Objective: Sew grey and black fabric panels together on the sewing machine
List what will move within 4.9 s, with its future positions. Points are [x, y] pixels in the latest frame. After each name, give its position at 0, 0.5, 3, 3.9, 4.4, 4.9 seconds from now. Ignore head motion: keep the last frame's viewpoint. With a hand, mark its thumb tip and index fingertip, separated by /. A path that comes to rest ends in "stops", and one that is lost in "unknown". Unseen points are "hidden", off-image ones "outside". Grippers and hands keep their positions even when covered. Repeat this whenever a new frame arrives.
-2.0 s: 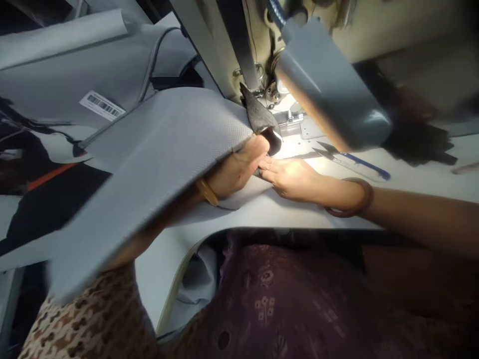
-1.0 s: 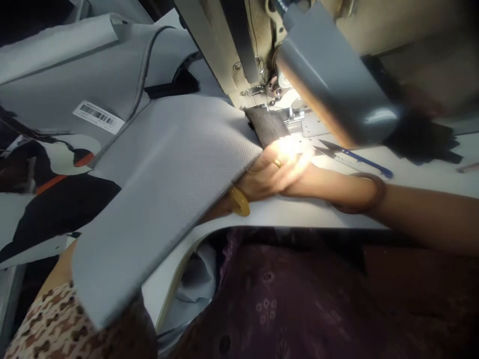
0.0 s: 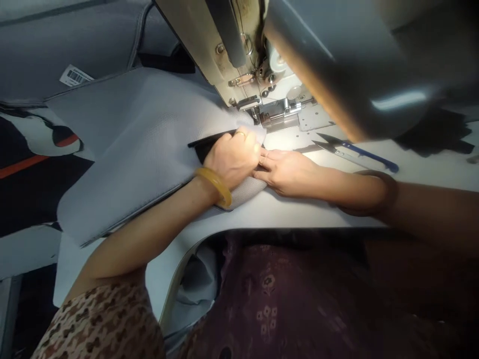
grey and black fabric panel assembly: [146, 135] [144, 138] [132, 118] [142, 124] [140, 122] [145, 132]
left hand: [248, 149]/[247, 154] [251, 148]/[256, 141] [206, 145]/[224, 139] [240, 140]/[242, 150] [243, 141]/[244, 148] [249, 140]/[251, 149]
right hand: [263, 176]/[246, 171] [267, 175]/[251, 170] [262, 161]/[268, 167] [264, 162]/[261, 166] unknown

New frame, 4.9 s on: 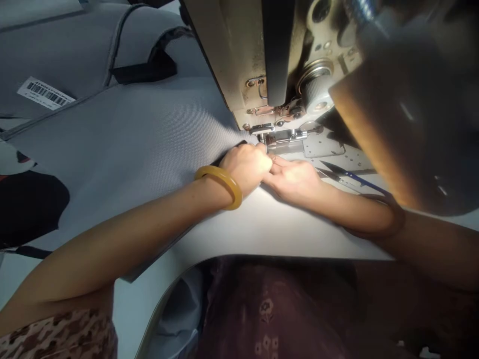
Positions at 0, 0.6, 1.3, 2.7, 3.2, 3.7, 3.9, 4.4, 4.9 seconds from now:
grey and black fabric panel assembly: [142, 145] [137, 157] [152, 176] [152, 176] [155, 156] [151, 148] [151, 153] [155, 159] [147, 160]

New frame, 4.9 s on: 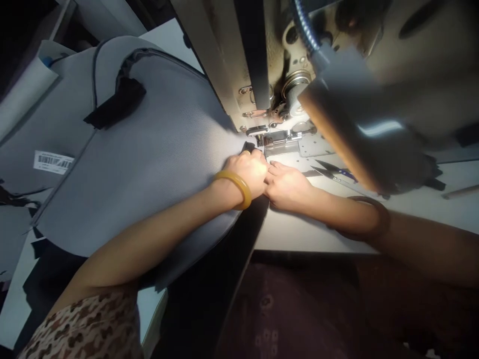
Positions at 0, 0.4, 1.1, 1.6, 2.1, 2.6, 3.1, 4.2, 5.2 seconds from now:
grey and black fabric panel assembly: [153, 160] [156, 169] [161, 170] [161, 172] [158, 167] [153, 171] [152, 173] [165, 173] [157, 171]
left hand: [259, 170]/[259, 163] [223, 220]/[240, 195] [221, 234]/[247, 208] [249, 211]/[255, 208] [253, 173]/[256, 164] [254, 168]/[258, 166] [256, 167]/[256, 166] [247, 205]/[259, 171] [255, 168]/[258, 159]
right hand: [264, 188]/[261, 188] [263, 210]/[248, 193] [262, 199]/[258, 193] [263, 200]/[258, 194] [264, 199]/[252, 192] [266, 197]/[255, 189] [268, 197]/[255, 190] [266, 196]/[262, 192] [267, 193]/[263, 191]

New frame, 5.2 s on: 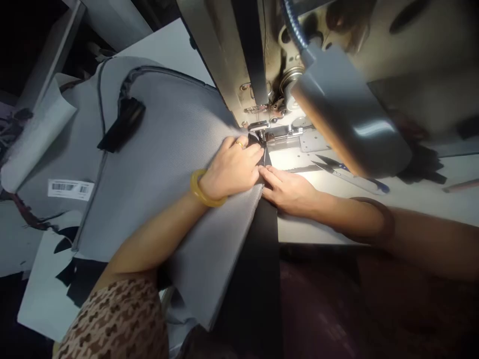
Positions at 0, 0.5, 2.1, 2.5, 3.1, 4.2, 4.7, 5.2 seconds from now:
grey and black fabric panel assembly: [165, 165] [165, 162] [174, 158] [176, 159] [177, 159] [186, 156] [177, 152] [173, 145]
right hand: [268, 187]/[265, 185] [269, 188]/[262, 182] [270, 210]/[257, 196] [263, 217]/[254, 206] [261, 205]/[249, 195] [259, 203]/[254, 197] [264, 194]/[255, 191] [264, 194]/[252, 189]

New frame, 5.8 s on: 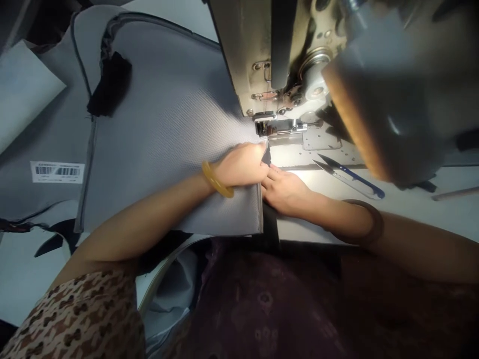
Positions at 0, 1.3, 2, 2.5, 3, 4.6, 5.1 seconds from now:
grey and black fabric panel assembly: [168, 130] [167, 126] [170, 130] [173, 125] [178, 117] [185, 107] [171, 88]
left hand: [259, 163]/[262, 157] [259, 163]/[262, 167] [254, 194]/[266, 186] [254, 196]/[261, 200] [255, 189]/[259, 194] [254, 185]/[264, 181] [250, 175]/[258, 177]
right hand: [260, 190]/[248, 182] [260, 189]/[255, 186] [266, 202]/[261, 200] [272, 208]/[267, 209] [268, 200]/[265, 202] unknown

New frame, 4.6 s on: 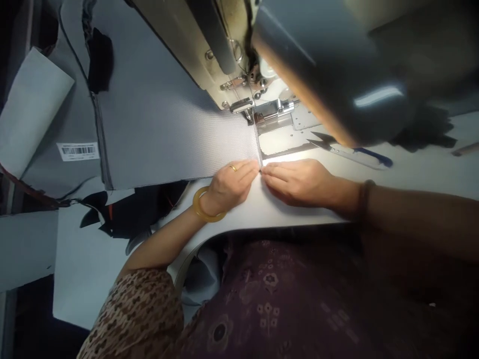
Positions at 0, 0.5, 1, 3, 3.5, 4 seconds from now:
grey and black fabric panel assembly: [165, 115] [149, 99] [143, 86] [129, 96] [123, 202] [134, 191]
thin wooden pencil: [466, 149] [466, 149] [466, 149] [466, 149] outside [195, 200]
left hand: [250, 177]/[260, 171] [243, 168]/[254, 169] [240, 146]/[252, 151] [101, 140]/[110, 143] [81, 264]/[68, 255] [97, 249]/[93, 241]

